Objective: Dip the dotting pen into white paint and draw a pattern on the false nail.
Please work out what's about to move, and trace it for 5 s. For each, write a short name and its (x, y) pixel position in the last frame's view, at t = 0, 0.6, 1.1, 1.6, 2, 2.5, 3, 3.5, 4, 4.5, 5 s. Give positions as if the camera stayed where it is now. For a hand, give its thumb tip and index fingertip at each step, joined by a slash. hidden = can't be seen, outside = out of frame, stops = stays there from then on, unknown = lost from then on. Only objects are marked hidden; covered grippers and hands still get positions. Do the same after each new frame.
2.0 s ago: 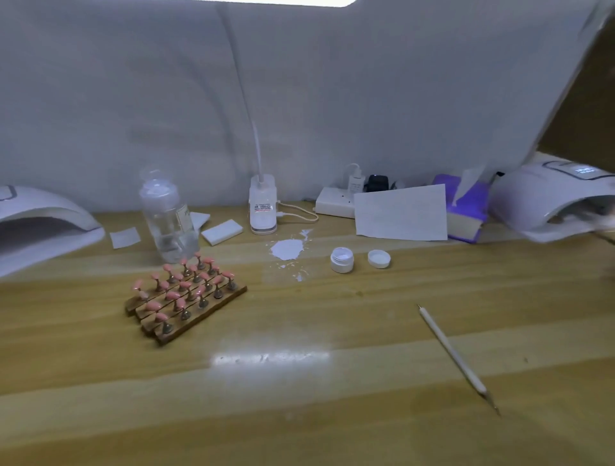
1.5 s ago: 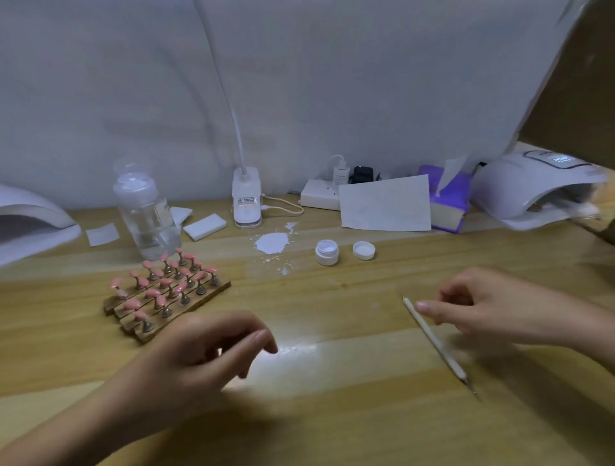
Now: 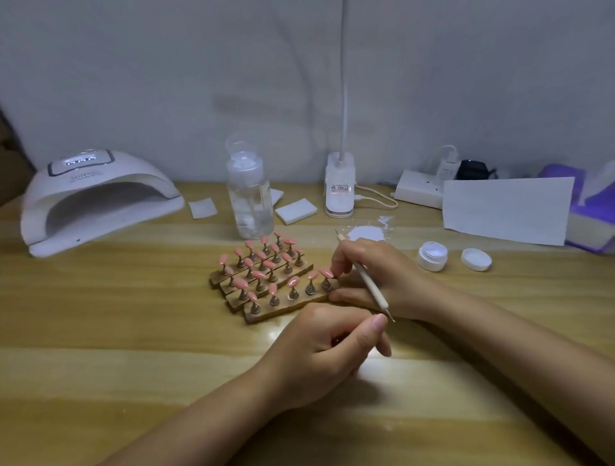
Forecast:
white dotting pen: (367, 279) (504, 311) (508, 295) (458, 219) (460, 218) (453, 221) (453, 222) (456, 222) (528, 182) (501, 287) (488, 272)
wooden nail stand strip: (291, 304) (427, 312) (430, 297) (422, 293) stops
pink false nail on metal holder: (253, 301) (389, 297) (392, 279) (395, 275) (395, 275) (395, 275) (395, 275) (395, 275) (398, 278) (418, 302) (417, 308)
pink false nail on metal holder: (273, 293) (409, 297) (410, 279) stops
left hand: (384, 312)/(391, 350) (422, 310)/(384, 264) (410, 296)/(397, 286) (404, 294)/(402, 286) (404, 292)/(401, 285) (405, 290)/(400, 284) (404, 286)/(405, 279) (399, 284)/(405, 280) (398, 283)/(405, 283) (423, 314)/(426, 311) (422, 317)/(429, 313)
right hand: (327, 293)/(335, 273) (466, 320)/(493, 307) (479, 289)/(479, 268) (439, 198)/(455, 234) (444, 202)/(463, 232) (439, 205)/(457, 234) (440, 204)/(456, 234) (443, 203)/(458, 236) (519, 139)/(488, 167) (434, 263)/(453, 293) (415, 276)/(450, 297)

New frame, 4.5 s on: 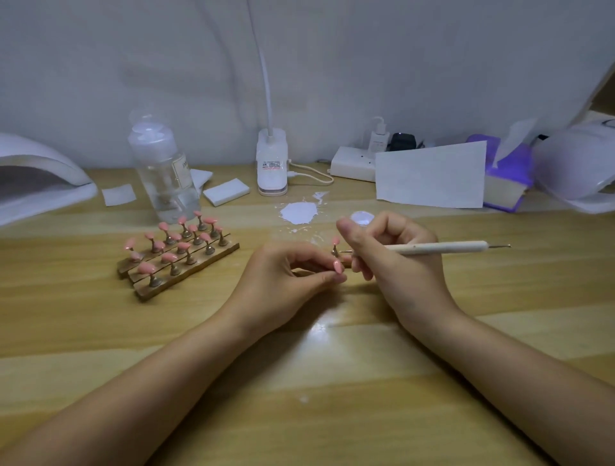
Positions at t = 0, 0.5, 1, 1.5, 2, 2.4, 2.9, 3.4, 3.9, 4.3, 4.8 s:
white dotting pen: (426, 249) (412, 239) stops
right hand: (341, 221)/(365, 252) (337, 242)/(367, 258) (332, 242)/(364, 261) (331, 241)/(364, 260) (331, 241)/(364, 260) (332, 241)/(364, 260) stops

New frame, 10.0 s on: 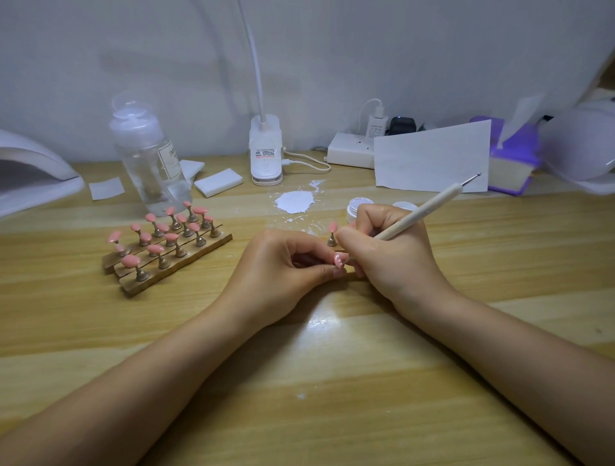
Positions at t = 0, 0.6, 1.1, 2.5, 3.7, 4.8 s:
white dotting pen: (411, 217) (411, 217) (423, 220) (385, 164) (414, 221) (413, 220)
right hand: (334, 227)/(371, 250) (332, 230)/(369, 252) (339, 220)/(377, 241) (354, 183)/(368, 192) (341, 224)/(374, 242) (342, 225)/(377, 246)

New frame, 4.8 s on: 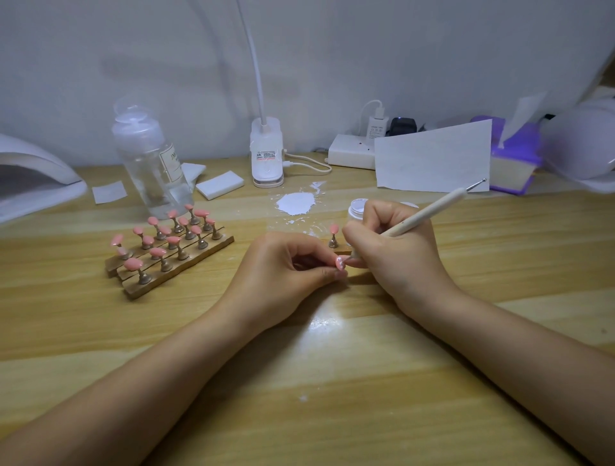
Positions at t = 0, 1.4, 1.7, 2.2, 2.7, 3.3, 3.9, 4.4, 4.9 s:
white dotting pen: (414, 221) (414, 220) (412, 220) (415, 220) (452, 217) (451, 217) (456, 216) (476, 208) (462, 145)
pink false nail on metal holder: (340, 263) (340, 263) (340, 263) (340, 263) (307, 210) (318, 229) hidden hidden (314, 232)
pink false nail on metal holder: (333, 233) (333, 233) (333, 233) (333, 233) (333, 233) (333, 233) (333, 233) (339, 240) (357, 266)
left hand: (344, 274)/(345, 269) (345, 273)/(346, 269) (345, 273)/(346, 268) (347, 274)/(347, 270) (327, 222)/(321, 215) (324, 237)/(321, 203) (354, 249)/(346, 213) (346, 242)/(339, 243) (362, 270)/(371, 271)
right hand: (343, 226)/(378, 246) (345, 228)/(380, 244) (343, 227)/(380, 244) (344, 224)/(380, 241) (374, 205)/(405, 229) (375, 203)/(406, 222) (380, 204)/(403, 222) (392, 193)/(426, 218) (383, 136)/(413, 157)

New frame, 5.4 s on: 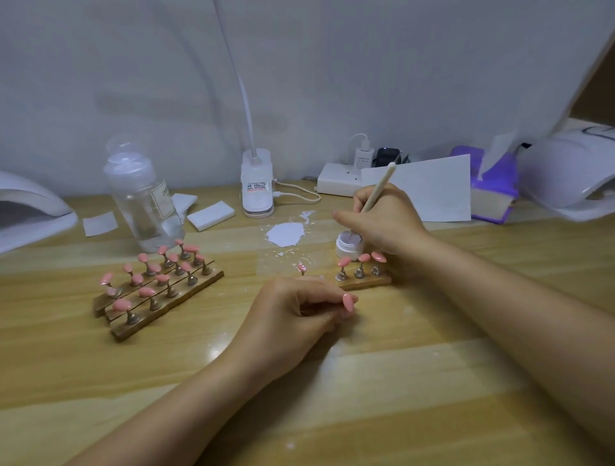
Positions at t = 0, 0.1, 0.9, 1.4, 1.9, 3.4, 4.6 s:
white dotting pen: (372, 199) (371, 199) (426, 225) (427, 263) stops
left hand: (348, 311)/(361, 310) (349, 308)/(362, 309) (348, 305)/(359, 301) (349, 306)/(368, 297) (349, 307)/(367, 304) stops
right hand: (336, 212)/(360, 221) (336, 215)/(357, 222) (354, 195)/(369, 230) (344, 266)/(384, 289) (343, 270)/(381, 289) (339, 269)/(375, 292) (341, 268)/(373, 291)

